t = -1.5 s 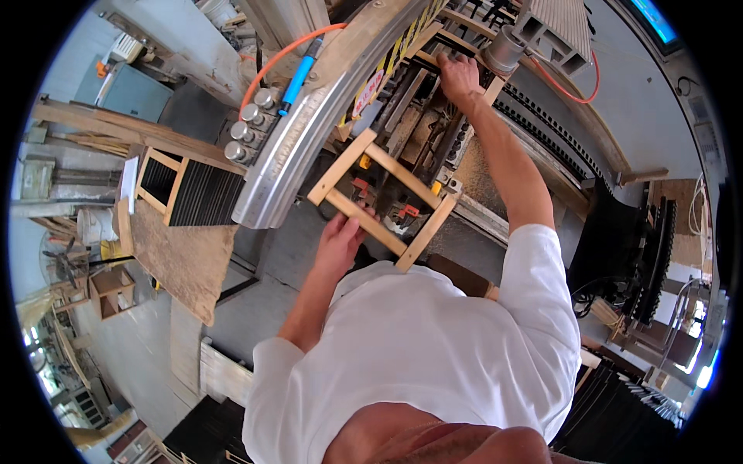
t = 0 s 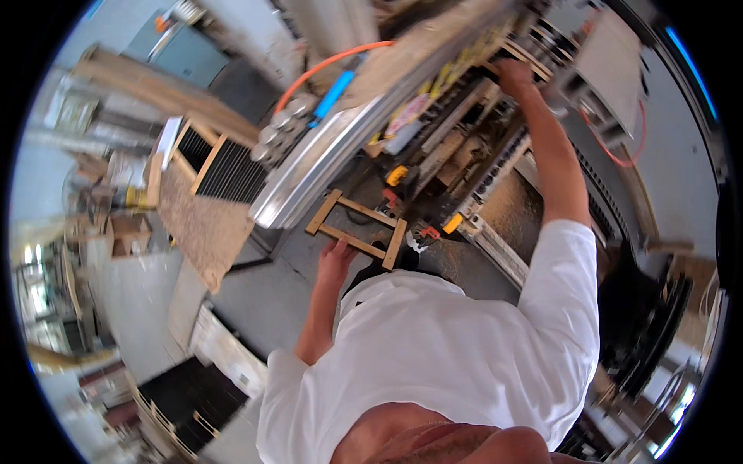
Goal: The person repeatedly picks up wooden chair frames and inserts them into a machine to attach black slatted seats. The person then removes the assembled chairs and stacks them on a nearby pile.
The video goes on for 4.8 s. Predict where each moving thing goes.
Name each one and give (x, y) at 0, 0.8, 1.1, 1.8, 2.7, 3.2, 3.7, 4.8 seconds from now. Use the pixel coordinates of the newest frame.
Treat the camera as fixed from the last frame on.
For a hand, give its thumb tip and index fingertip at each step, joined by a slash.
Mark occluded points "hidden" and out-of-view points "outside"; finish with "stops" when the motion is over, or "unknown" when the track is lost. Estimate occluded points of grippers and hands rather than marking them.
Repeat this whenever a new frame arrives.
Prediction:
wooden frame with black edges: (356, 229) (259, 218) (192, 169) (192, 146) stops
wooden frame with black edges: (519, 66) (525, 68) (510, 68) hidden (527, 84) (527, 84) (523, 77) (481, 139)
wooden frame with black edges: (518, 447) (518, 447) (518, 447) (518, 447) (519, 446) (549, 440) (590, 358) (488, 131)
left hand: (342, 238)/(348, 234) (244, 236)/(250, 226) (170, 192)/(175, 184) (220, 159)/(207, 147) (411, 247)/(416, 237) (494, 109)/(496, 115) (511, 76)/(512, 92) (463, 153)/(469, 148)
right hand: (503, 78)/(499, 71) (519, 80)/(520, 73) (489, 74)/(496, 72) (441, 239)/(447, 233) (496, 446)/(507, 448) (506, 456)/(518, 455) (543, 401)/(556, 394) (481, 164)/(486, 153)

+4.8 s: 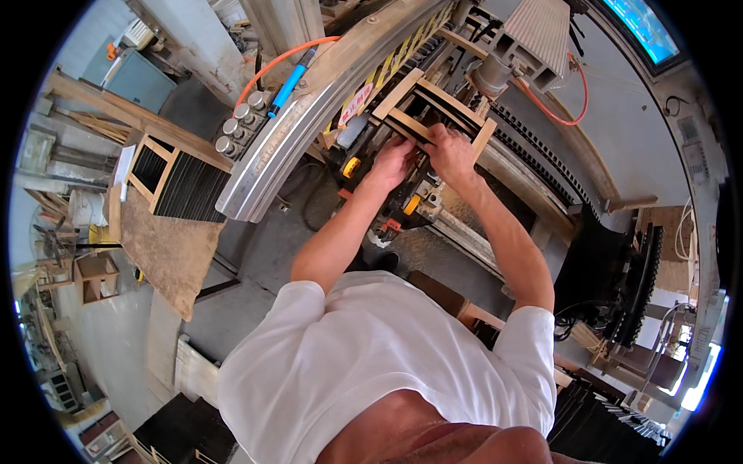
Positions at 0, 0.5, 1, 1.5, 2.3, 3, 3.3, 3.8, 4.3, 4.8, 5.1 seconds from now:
wooden frame with black edges: (427, 122) (361, 215) (321, 222) (325, 215) (330, 218) (266, 233) (186, 228) (156, 165) (145, 169) stops
wooden frame with black edges: (433, 115) (449, 82) (460, 65) (463, 58) (469, 57) (453, 56) (455, 56) (459, 67) stops
left hand: (411, 140)/(417, 134) (337, 240)/(345, 226) (299, 249)/(302, 234) (307, 241)/(310, 230) (316, 241)/(320, 233) (261, 253)/(262, 243) (174, 253)/(176, 243) (138, 184)/(142, 182) (175, 179)/(160, 166) (177, 179)/(159, 158) (250, 224)/(249, 214)
right hand: (430, 147)/(434, 135) (445, 104)/(444, 94) (448, 79)/(448, 71) (449, 68)/(448, 62) (456, 64)/(453, 57) (447, 65)/(448, 57) (452, 64)/(454, 57) (422, 139)/(428, 135) (409, 211)/(415, 203) (474, 321)/(486, 310) (515, 397)/(530, 399)

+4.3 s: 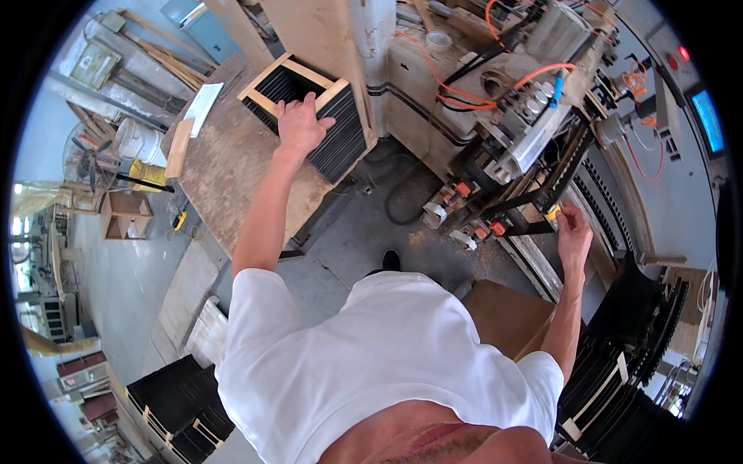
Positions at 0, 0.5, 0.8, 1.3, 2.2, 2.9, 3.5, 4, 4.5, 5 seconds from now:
wooden frame with black edges: (587, 111) (587, 111) (587, 111) (587, 111) (580, 106) (572, 146) (545, 194) (503, 206) (496, 201) (492, 204)
wooden frame with black edges: (596, 397) (596, 397) (592, 395) (605, 392) (647, 268) (573, 142) (575, 120) (578, 124) (584, 103) (580, 101)
left hand: (326, 116)/(310, 95) (324, 117)/(309, 87) (431, 186)/(428, 177) (558, 180)/(558, 175) (571, 106)/(568, 114) (556, 166)/(557, 159) (514, 211)/(516, 200) (465, 227)/(468, 216) (460, 223)/(462, 213) (461, 224)/(460, 217)
right hand: (561, 215)/(564, 210) (610, 300)/(619, 292) (604, 379)/(612, 382) (597, 396)/(608, 393) (642, 283)/(649, 271) (568, 165)/(572, 154) (568, 136)/(570, 127) (568, 128)/(570, 116) (573, 108)/(573, 102) (570, 104)/(570, 99)

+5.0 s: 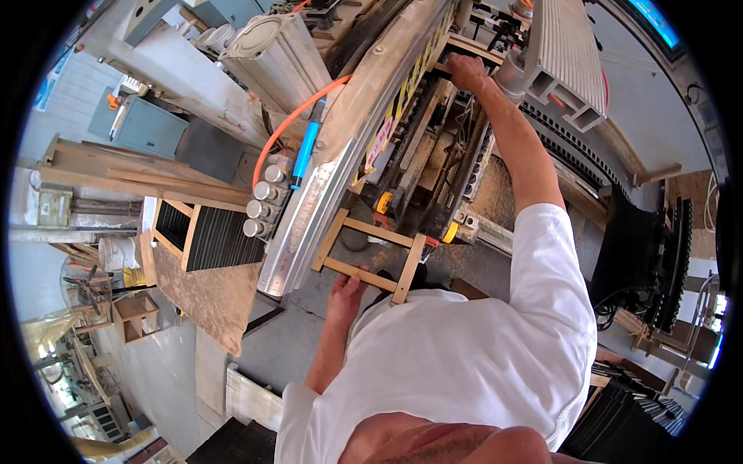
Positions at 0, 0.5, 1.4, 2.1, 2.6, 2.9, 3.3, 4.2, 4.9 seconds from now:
wooden frame with black edges: (368, 255) (373, 261) (338, 271) (172, 250) (180, 215) (171, 223) stops
wooden frame with black edges: (467, 60) (456, 60) (461, 59) (456, 69) (473, 80) (473, 80) (473, 80) (473, 80) (468, 69)
wooden frame with black edges: (571, 411) (571, 411) (571, 411) (571, 411) (571, 411) (571, 411) (571, 411) (571, 409) (607, 287)
left hand: (356, 277)/(358, 268) (360, 280)/(362, 270) (337, 288)/(335, 276) (165, 281)/(167, 272) (170, 235)/(163, 235) (203, 230)/(188, 219) (199, 230)/(182, 222) (455, 131)/(455, 129) (459, 76)/(458, 82)
right hand: (457, 71)/(455, 64) (455, 70)/(449, 59) (462, 67)/(459, 61) (435, 92)/(443, 87) (434, 220)/(439, 207) (435, 233)/(438, 222) (494, 308)/(500, 295) (551, 419)/(565, 411) (581, 329)/(591, 314)

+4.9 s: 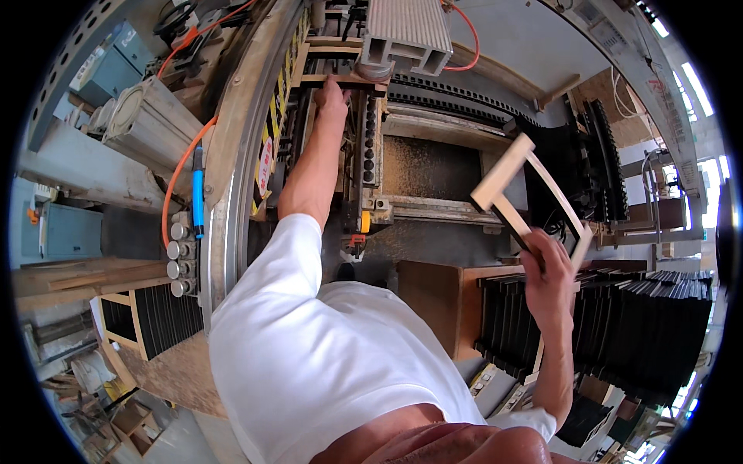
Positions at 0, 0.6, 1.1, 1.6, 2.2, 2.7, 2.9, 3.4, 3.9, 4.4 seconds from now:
wooden frame with black edges: (337, 65) (343, 140) (336, 210) (306, 278) (302, 273) (307, 270) (295, 282) (210, 356) (120, 321) (117, 325)
wooden frame with black edges: (534, 206) (345, 132) (336, 97) (336, 71) (335, 57) (337, 52) (328, 58) (331, 59) (340, 62) (340, 62)
left hand: (330, 75)/(331, 80) (344, 165)/(343, 153) (326, 234)/(323, 219) (297, 305)/(296, 292) (296, 295)/(297, 286) (304, 288)/(305, 278) (296, 300)/(293, 291) (214, 381)/(209, 371) (116, 347)/(118, 340) (134, 340)/(130, 335)
right hand: (528, 254)/(531, 237) (355, 158)/(352, 146) (338, 121)/(337, 111) (337, 88)/(332, 80) (337, 70)/(331, 69) (336, 70)/(334, 65) (333, 70)/(329, 65) (336, 63)/(334, 61) (307, 165)/(307, 159) (375, 221)/(375, 211)

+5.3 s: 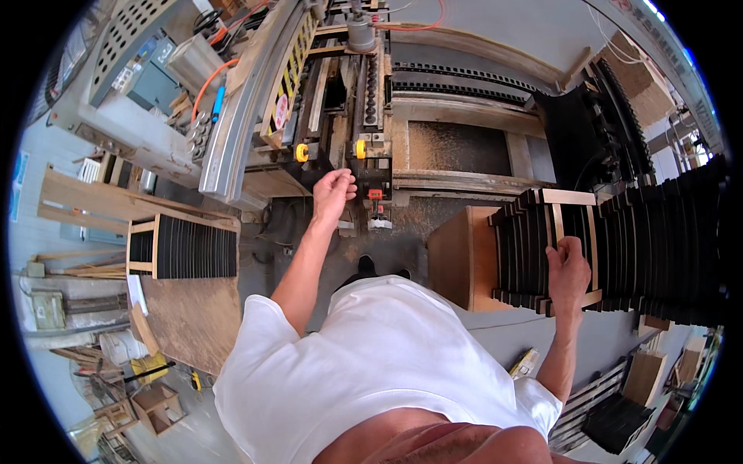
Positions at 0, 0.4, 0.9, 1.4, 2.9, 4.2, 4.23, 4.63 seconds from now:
wooden frame with black edges: (340, 42) (340, 42) (337, 41) (340, 56) (307, 180) (295, 213) (291, 215) (223, 251)
wooden frame with black edges: (572, 249) (580, 185) (509, 103) (404, 50) (330, 44) stops
left hand: (346, 174)/(350, 171) (330, 104)/(335, 106) (331, 53)/(340, 62) (335, 68)/(339, 74) (300, 221)/(305, 212) (295, 233)/(297, 228) (293, 234)/(295, 230) (230, 281)/(231, 274)
right hand: (554, 250)/(563, 246) (572, 224)/(581, 211) (525, 169)/(525, 150) (436, 97)/(430, 84) (338, 63)/(332, 55) (339, 48)/(330, 42) stops

